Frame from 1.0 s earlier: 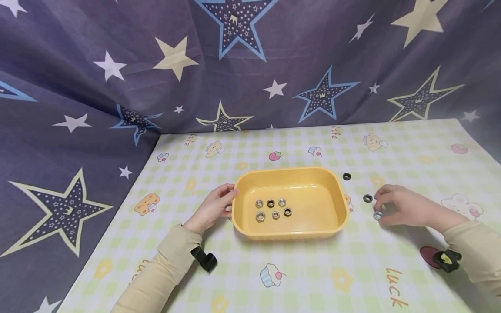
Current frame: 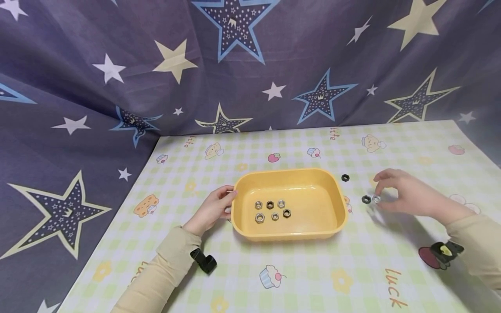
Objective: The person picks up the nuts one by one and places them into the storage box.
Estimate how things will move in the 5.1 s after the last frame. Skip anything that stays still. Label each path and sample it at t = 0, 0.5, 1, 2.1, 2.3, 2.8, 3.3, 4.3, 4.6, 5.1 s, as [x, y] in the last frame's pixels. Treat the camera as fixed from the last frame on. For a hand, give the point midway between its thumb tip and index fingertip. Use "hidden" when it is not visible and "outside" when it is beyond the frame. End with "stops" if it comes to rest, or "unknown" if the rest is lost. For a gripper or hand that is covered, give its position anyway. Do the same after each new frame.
silver hex nut: [377, 199] [363, 186] [341, 178] [302, 173] [296, 174] [288, 180] [284, 184] [289, 200] stops
right hand: [370, 202] [356, 189] [334, 181] [297, 174] [291, 174] [282, 182] [279, 186] [285, 201] [288, 201] [289, 200]

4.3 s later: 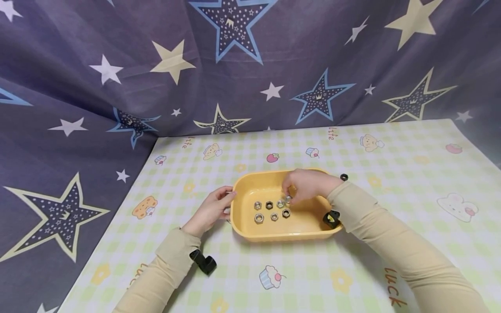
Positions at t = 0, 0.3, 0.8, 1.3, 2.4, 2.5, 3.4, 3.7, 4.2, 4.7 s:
right hand: [284, 201] [287, 201] [288, 200] [288, 200] [282, 198] [282, 196] [303, 178] [315, 179] [325, 184] [337, 188]

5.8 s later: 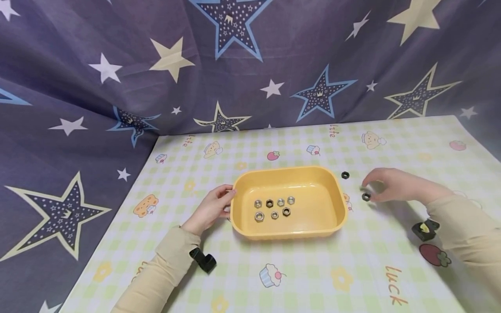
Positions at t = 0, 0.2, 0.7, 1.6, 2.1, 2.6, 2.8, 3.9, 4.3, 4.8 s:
black hex nut: [366, 197] [366, 197] [366, 197] [366, 196] [366, 197] [366, 197] [366, 197] [365, 188] [364, 180] [356, 176]
right hand: [357, 194] [357, 197] [359, 199] [357, 199] [357, 199] [359, 198] [359, 198] [359, 189] [358, 182] [351, 178]

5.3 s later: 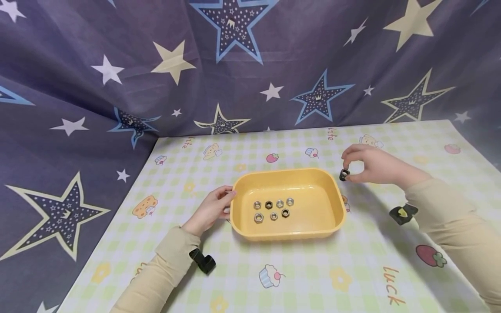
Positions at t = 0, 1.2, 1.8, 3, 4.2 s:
black hex nut: [345, 172] [305, 168] [287, 175] [291, 202] [296, 210]
right hand: [339, 175] [300, 169] [282, 176] [288, 203] [292, 210]

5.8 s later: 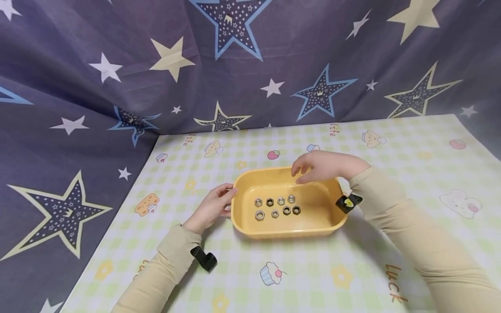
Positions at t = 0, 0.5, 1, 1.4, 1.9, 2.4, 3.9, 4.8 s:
right hand: [289, 179] [303, 175] [316, 175] [323, 174] [333, 175] [336, 175] stops

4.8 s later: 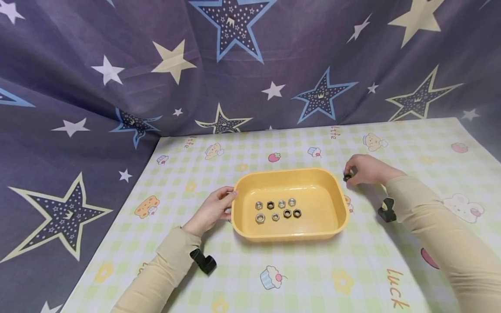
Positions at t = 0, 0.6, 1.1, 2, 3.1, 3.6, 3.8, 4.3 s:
black hex nut: [347, 177] [348, 174] [344, 166] [319, 164] [291, 187] [293, 194] [298, 197] [301, 200]
right hand: [339, 180] [342, 176] [336, 168] [313, 165] [284, 189] [289, 198] [294, 199] [301, 195]

